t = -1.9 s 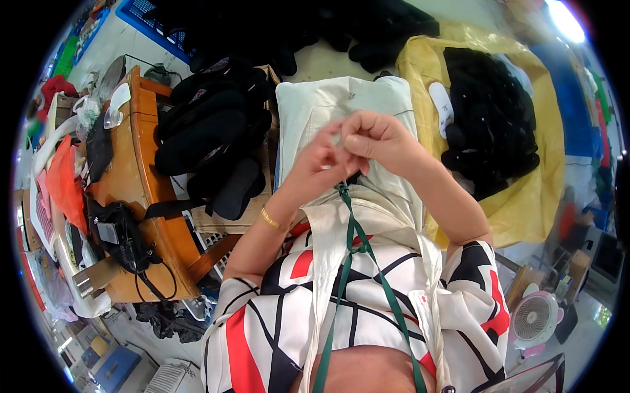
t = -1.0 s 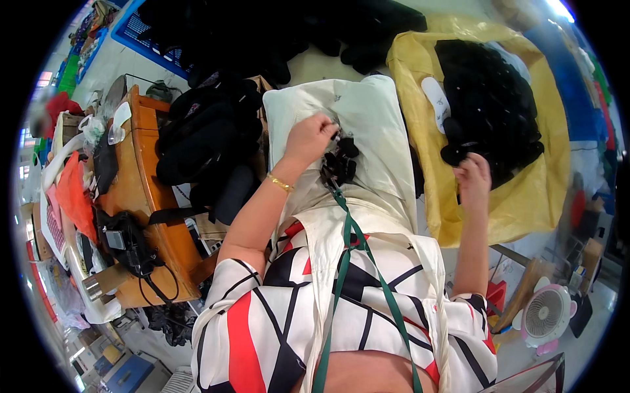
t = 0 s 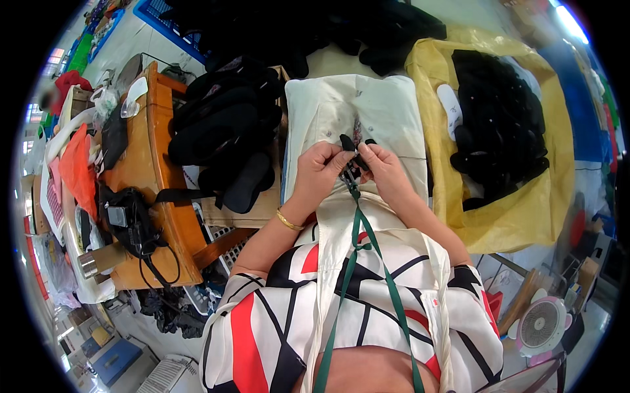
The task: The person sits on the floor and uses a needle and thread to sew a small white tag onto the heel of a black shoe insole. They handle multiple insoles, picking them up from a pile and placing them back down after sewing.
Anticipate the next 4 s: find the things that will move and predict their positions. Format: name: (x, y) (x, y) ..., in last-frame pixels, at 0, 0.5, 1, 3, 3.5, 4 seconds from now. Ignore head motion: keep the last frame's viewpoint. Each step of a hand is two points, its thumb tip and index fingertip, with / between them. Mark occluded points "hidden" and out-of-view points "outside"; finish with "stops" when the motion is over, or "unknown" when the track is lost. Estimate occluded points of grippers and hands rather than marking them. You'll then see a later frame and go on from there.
small black bow with silver centre: (354, 150) (365, 140) (334, 148) (346, 167) (345, 174) (343, 175)
sewing needle with black thread: (358, 146) (370, 142) (346, 153) (360, 146) (369, 151) (388, 123)
left hand: (349, 153)/(346, 157) (310, 137)/(313, 140) (333, 147)/(338, 146) (346, 177)/(343, 162) (347, 180)/(344, 171) (342, 183)/(343, 171)
right hand: (362, 144)/(354, 159) (377, 139)/(364, 149) (344, 168)/(351, 157) (358, 165)/(358, 160) (361, 174)/(362, 164) (386, 135)/(383, 134)

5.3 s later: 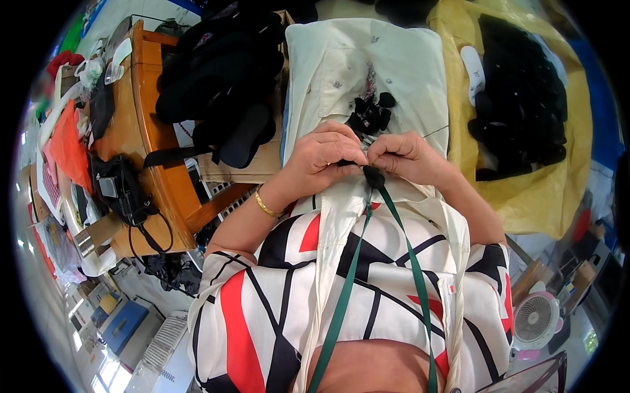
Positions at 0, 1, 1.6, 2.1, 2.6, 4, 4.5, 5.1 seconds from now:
black cloth shoe: (205, 91) (205, 91) (205, 91) (205, 91) (205, 91) (315, 110) stops
small black bow with silver centre: (362, 169) (359, 150) (361, 136) (333, 113) hidden hidden hidden hidden
sewing needle with black thread: (368, 159) (367, 143) (374, 151) (568, 162) (377, 118) (337, 120) stops
left hand: (360, 173)/(362, 159) (362, 161)/(365, 146) (367, 140)/(364, 129) (330, 121)/(325, 118) (320, 101)/(315, 93) (320, 108)/(326, 105) (324, 108)/(325, 102) (327, 112)/(331, 110)
right hand: (374, 163)/(371, 162) (369, 170)/(363, 160) (386, 157)/(385, 154) (581, 163)/(578, 171) (373, 124)/(373, 114) (342, 132)/(341, 124) (345, 123)/(343, 123) (341, 123)/(339, 124)

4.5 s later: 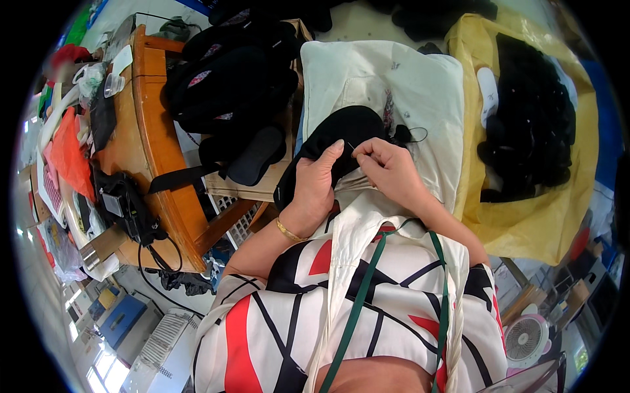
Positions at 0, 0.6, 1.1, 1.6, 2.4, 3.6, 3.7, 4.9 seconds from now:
black cloth shoe: (333, 143) (332, 145) (334, 143) (332, 142) (352, 114) (377, 122) (375, 119) (371, 116)
small black bow with silver centre: hidden hidden hidden hidden (364, 142) (373, 154) (375, 153) (388, 160)
sewing needle with black thread: (351, 147) (350, 150) (352, 153) (334, 134) (510, 134) (452, 145) (397, 154) (393, 164)
left hand: (341, 143)/(342, 135) (344, 148)/(347, 143) (338, 143)/(342, 149) (336, 162)/(345, 151) (368, 157)/(359, 146) (373, 145)/(378, 148) (372, 145)/(378, 148) (384, 163)/(383, 156)
right hand: (361, 159)/(358, 158) (356, 159)/(354, 158) (358, 160)/(357, 155) (345, 145)/(349, 142) (527, 125)/(526, 135) (456, 153)/(452, 148) (406, 164)/(403, 157) (395, 168)/(396, 172)

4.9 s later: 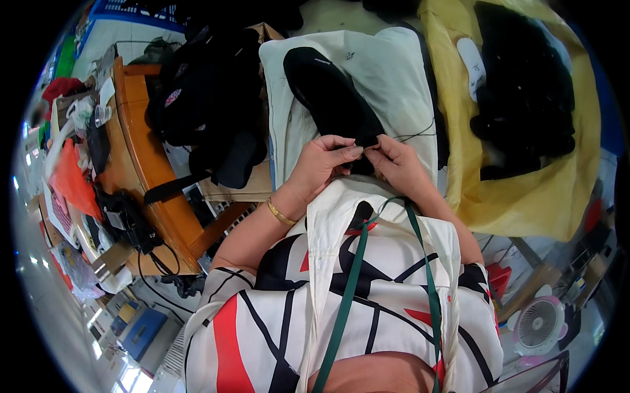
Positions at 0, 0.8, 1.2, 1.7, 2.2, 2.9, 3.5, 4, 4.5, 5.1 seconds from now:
small black bow with silver centre: (358, 145) (365, 148) (365, 146) (362, 149) (355, 145) (339, 149) (338, 168) (330, 163) stops
sewing needle with black thread: (365, 148) (373, 154) (372, 153) (369, 155) (358, 151) (340, 145) (534, 148) (465, 129) (338, 155) (338, 154)
left hand: (354, 148)/(353, 141) (364, 155)/(363, 150) (364, 152)/(365, 149) (364, 155)/(365, 153) (359, 151)/(361, 147) (344, 155)/(343, 146) (333, 170)/(337, 162) (324, 164)/(330, 157) (321, 170)/(332, 162) (325, 171)/(330, 161)
right hand: (367, 152)/(370, 156) (370, 157)/(372, 138) (373, 157)/(370, 138) (372, 159)/(365, 137) (368, 136)/(361, 125) (346, 146)/(347, 145) (563, 141)/(560, 154) (478, 122)/(474, 110) (351, 163)/(348, 156) (352, 159)/(347, 154)

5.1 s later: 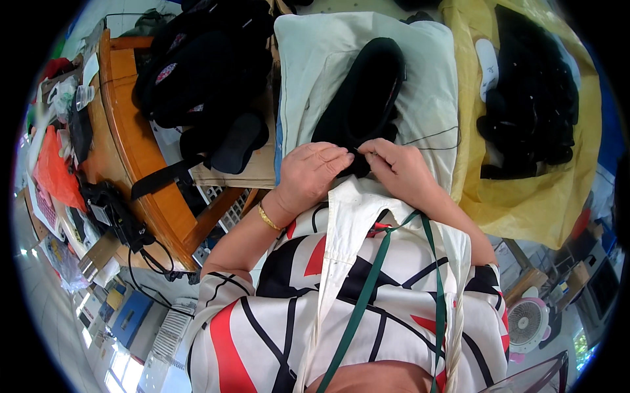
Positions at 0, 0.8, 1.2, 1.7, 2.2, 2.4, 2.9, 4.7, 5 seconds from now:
sewing needle with black thread: (356, 149) (346, 137) (576, 99) (361, 147) (356, 154) (356, 154) (351, 147) (393, 113) (352, 122)
left hand: (341, 166)/(350, 158) (342, 166)/(350, 158) (347, 156)/(350, 150) (345, 156)/(345, 148) (340, 154)/(342, 148) stops
right hand: (372, 157)/(366, 150) (347, 132)/(350, 131) (591, 116)/(590, 125) (374, 156)/(370, 148) (370, 163)/(365, 155) (370, 162)/(364, 154) (358, 153)/(362, 149) (434, 110)/(435, 106) (363, 144)/(367, 137)

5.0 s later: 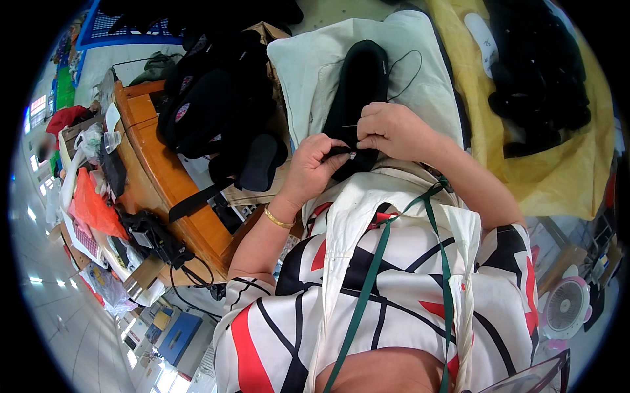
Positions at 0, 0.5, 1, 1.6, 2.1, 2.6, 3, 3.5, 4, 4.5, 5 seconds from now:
black cloth shoe: (356, 100) (356, 100) (357, 108) (331, 115) (337, 111) (333, 112) (334, 108) (340, 111) (339, 109) (338, 107) (337, 113)
small black bow with silver centre: (352, 154) (354, 148) (359, 144) (303, 92) (315, 88) (319, 94) (314, 90) (311, 91) (311, 87) (319, 91) (303, 85)
sewing needle with black thread: (350, 126) (351, 98) (386, 108) (458, 93) (333, 66) (321, 71) (347, 84) (364, 89) (326, 66) (331, 109) (436, 101)
left hand: (348, 159)/(345, 151) (349, 154)/(345, 147) (347, 166)/(320, 165) (303, 63)/(303, 56) (319, 95)/(305, 89) (318, 102)/(305, 96) (311, 93)/(307, 86) (324, 105)/(303, 84) (324, 101)/(303, 84) (313, 95)/(308, 83) (315, 93)/(296, 83)
right hand: (365, 144)/(367, 137) (364, 117)/(363, 114) (398, 130)/(404, 127) (464, 100)/(472, 101) (334, 76)/(327, 62) (328, 95)/(328, 85) (353, 102)/(366, 98) (357, 106)/(371, 97) (330, 52)/(331, 57) (350, 103)/(348, 123) (446, 107)/(446, 103)

